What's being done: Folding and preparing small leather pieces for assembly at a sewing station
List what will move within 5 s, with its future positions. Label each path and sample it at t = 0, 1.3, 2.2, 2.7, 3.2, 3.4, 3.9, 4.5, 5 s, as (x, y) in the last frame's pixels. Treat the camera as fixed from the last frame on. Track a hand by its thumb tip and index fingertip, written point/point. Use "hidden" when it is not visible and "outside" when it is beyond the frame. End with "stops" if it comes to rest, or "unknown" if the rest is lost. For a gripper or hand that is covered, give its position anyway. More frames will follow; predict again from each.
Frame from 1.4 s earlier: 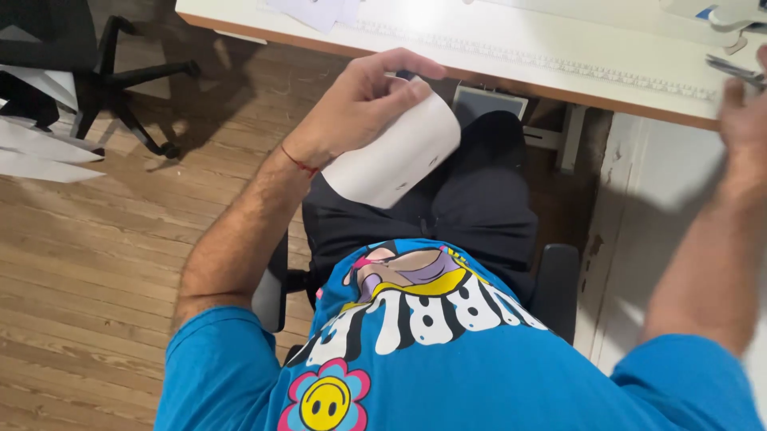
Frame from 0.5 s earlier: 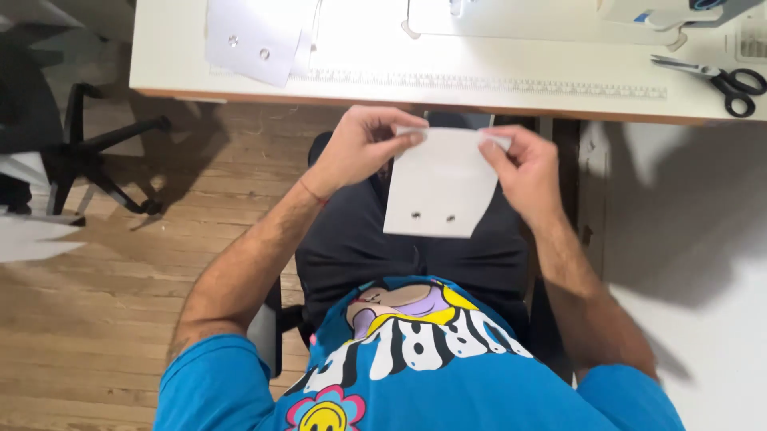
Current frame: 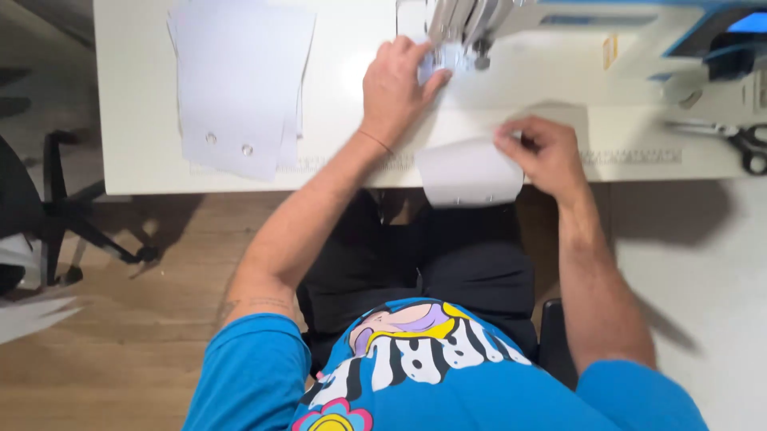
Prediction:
white leather piece with two eyelets: (470, 171) (488, 159) (444, 153) (457, 155) (452, 140) (452, 149) (458, 162) stops
left hand: (448, 67)/(430, 47) (427, 81)/(411, 97) unknown
right hand: (499, 133)/(501, 129) (477, 79)/(445, 70) (453, 79)/(426, 36) (482, 90)/(465, 73) (497, 95)/(501, 69) (483, 113)/(476, 89) (489, 111)/(485, 106) (491, 111)/(488, 112) (498, 112)/(488, 108)

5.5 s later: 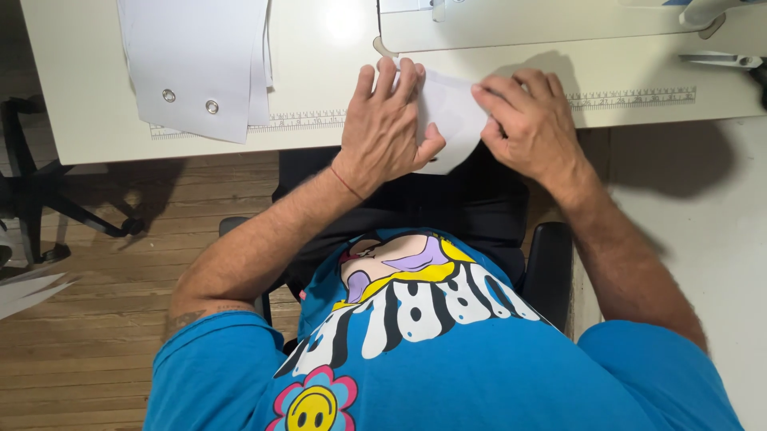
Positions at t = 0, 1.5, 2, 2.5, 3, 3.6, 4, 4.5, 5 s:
white leather piece with two eyelets: (441, 120) (372, 74) (369, 81) (374, 77) (374, 60) (370, 52) stops
left hand: (435, 127)/(407, 67) (439, 61)/(416, 31) (437, 80)/(420, 35) (427, 79)/(429, 33) (429, 60)/(434, 18) (428, 56)/(433, 14) stops
right hand: (492, 114)/(478, 87) (410, 157)/(428, 110) (404, 169)/(427, 114) (404, 164)/(426, 110) (410, 161)/(427, 101) (405, 154)/(425, 98) (403, 150)/(425, 95) (406, 149)/(426, 95) (542, 82)/(586, 34)

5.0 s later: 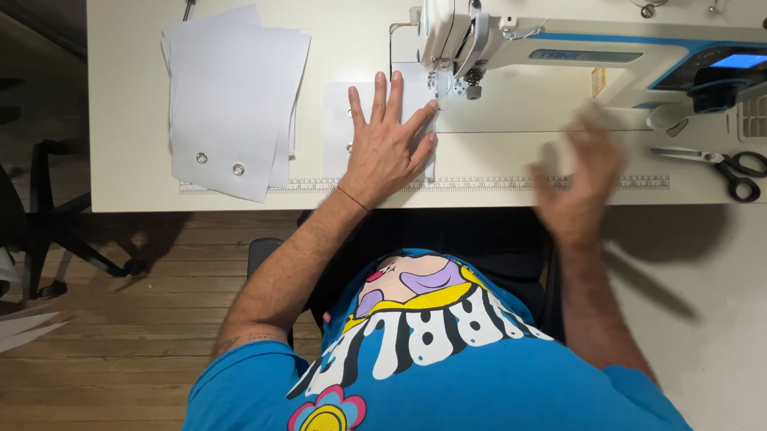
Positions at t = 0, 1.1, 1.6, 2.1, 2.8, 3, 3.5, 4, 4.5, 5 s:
white leather piece with two eyelets: (379, 129) (380, 123) (381, 125) (381, 122) (381, 123) (379, 120) (380, 111) (382, 102) (379, 95) (379, 87)
left hand: (434, 136)/(435, 102) (435, 131)/(436, 98) (434, 131)/(437, 97) (435, 128)/(437, 94) (438, 128)/(435, 95) (439, 126)/(415, 82) (440, 118)/(415, 62) (441, 111)/(414, 56) (441, 101)/(413, 47) (441, 92)/(414, 38)
right hand: (528, 166)/(563, 131) (593, 141)/(623, 125) (601, 136)/(612, 131) (603, 140)/(611, 134) (449, 195)/(464, 155) (418, 203)/(429, 157) (422, 195)/(431, 150) (424, 186)/(432, 143) (424, 182)/(433, 137) (422, 179)/(434, 131)

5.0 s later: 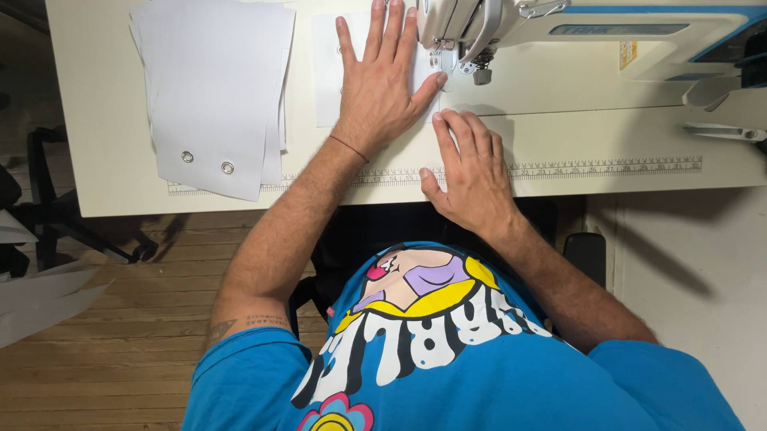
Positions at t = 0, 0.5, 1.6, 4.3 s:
white leather piece with two eyelets: (375, 71) (373, 61) (372, 45) hidden
left hand: (445, 73)/(412, 10) (447, 74)/(414, 36) (428, 94)/(417, 27) unknown
right hand: (425, 172)/(438, 119) (429, 165)/(438, 108) (426, 144)/(438, 85) (615, 143)/(633, 114)

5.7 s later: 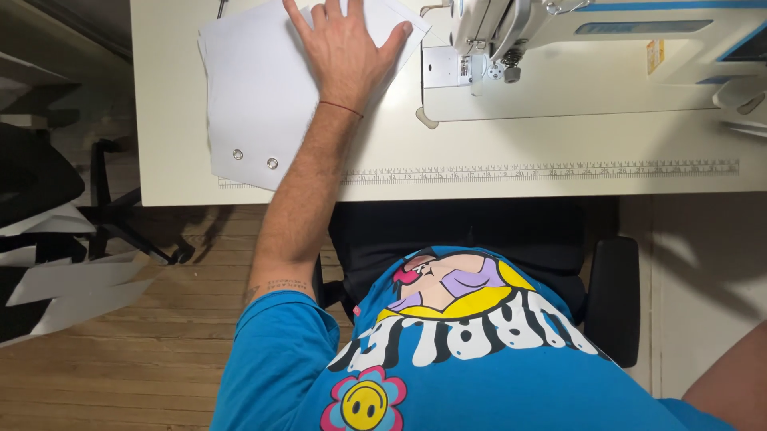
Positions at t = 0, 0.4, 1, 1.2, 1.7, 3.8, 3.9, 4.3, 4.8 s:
white leather piece with two eyelets: (366, 42) (360, 60) (361, 104) (369, 130) (380, 145) (356, 32) (356, 32) (356, 32) hidden
white leather piece with two eyelets: (261, 98) (261, 98) (261, 98) (261, 98) (261, 98) (249, 128) (253, 136) (328, 213) (387, 179)
black-handled scissors: (750, 129) (750, 129) (625, 188) (595, 202) (450, 137) (669, 158) stops
left hand: (410, 22)/outside (400, 33)/(324, 3) (389, 73)/(323, 35) (377, 80)/(347, 77) (392, 117)/(358, 89) (226, 150)/(182, 128) (224, 155)/(198, 130) (325, 205)/(309, 184) (353, 176)/(355, 174)

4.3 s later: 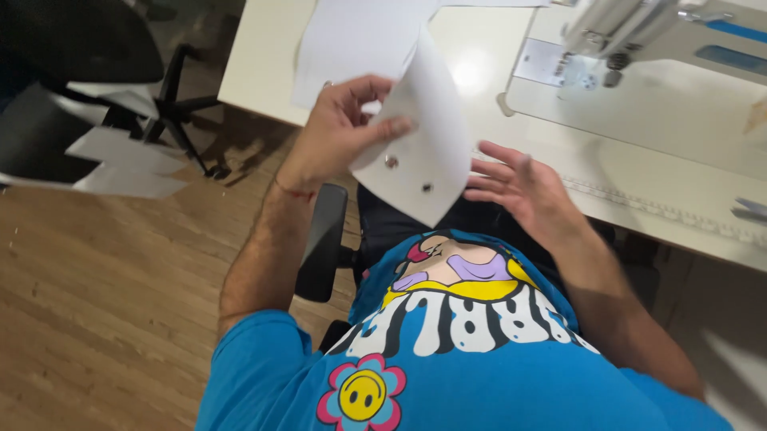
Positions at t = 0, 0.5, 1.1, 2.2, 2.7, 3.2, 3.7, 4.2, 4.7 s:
white leather piece with two eyelets: (419, 134) (490, 121) (468, 113) (469, 115) (467, 111) (466, 113) (476, 121) (478, 125) (484, 121)
left hand: (417, 128)/(408, 105) (455, 108)/(463, 103) (447, 176)/(442, 170) (441, 159)/(433, 143) (457, 173)/(495, 155) (491, 178)/(514, 159) (503, 174)/(524, 154) (515, 177)/(527, 149) (527, 176)/(537, 138)
right hand: (528, 158)/(485, 147) (533, 104)/(546, 96) (491, 177)/(497, 176) (492, 171)/(518, 157) (509, 160)/(559, 138) (517, 135)/(561, 133) (534, 136)/(540, 125) (542, 141)/(540, 117) (554, 146)/(543, 110)

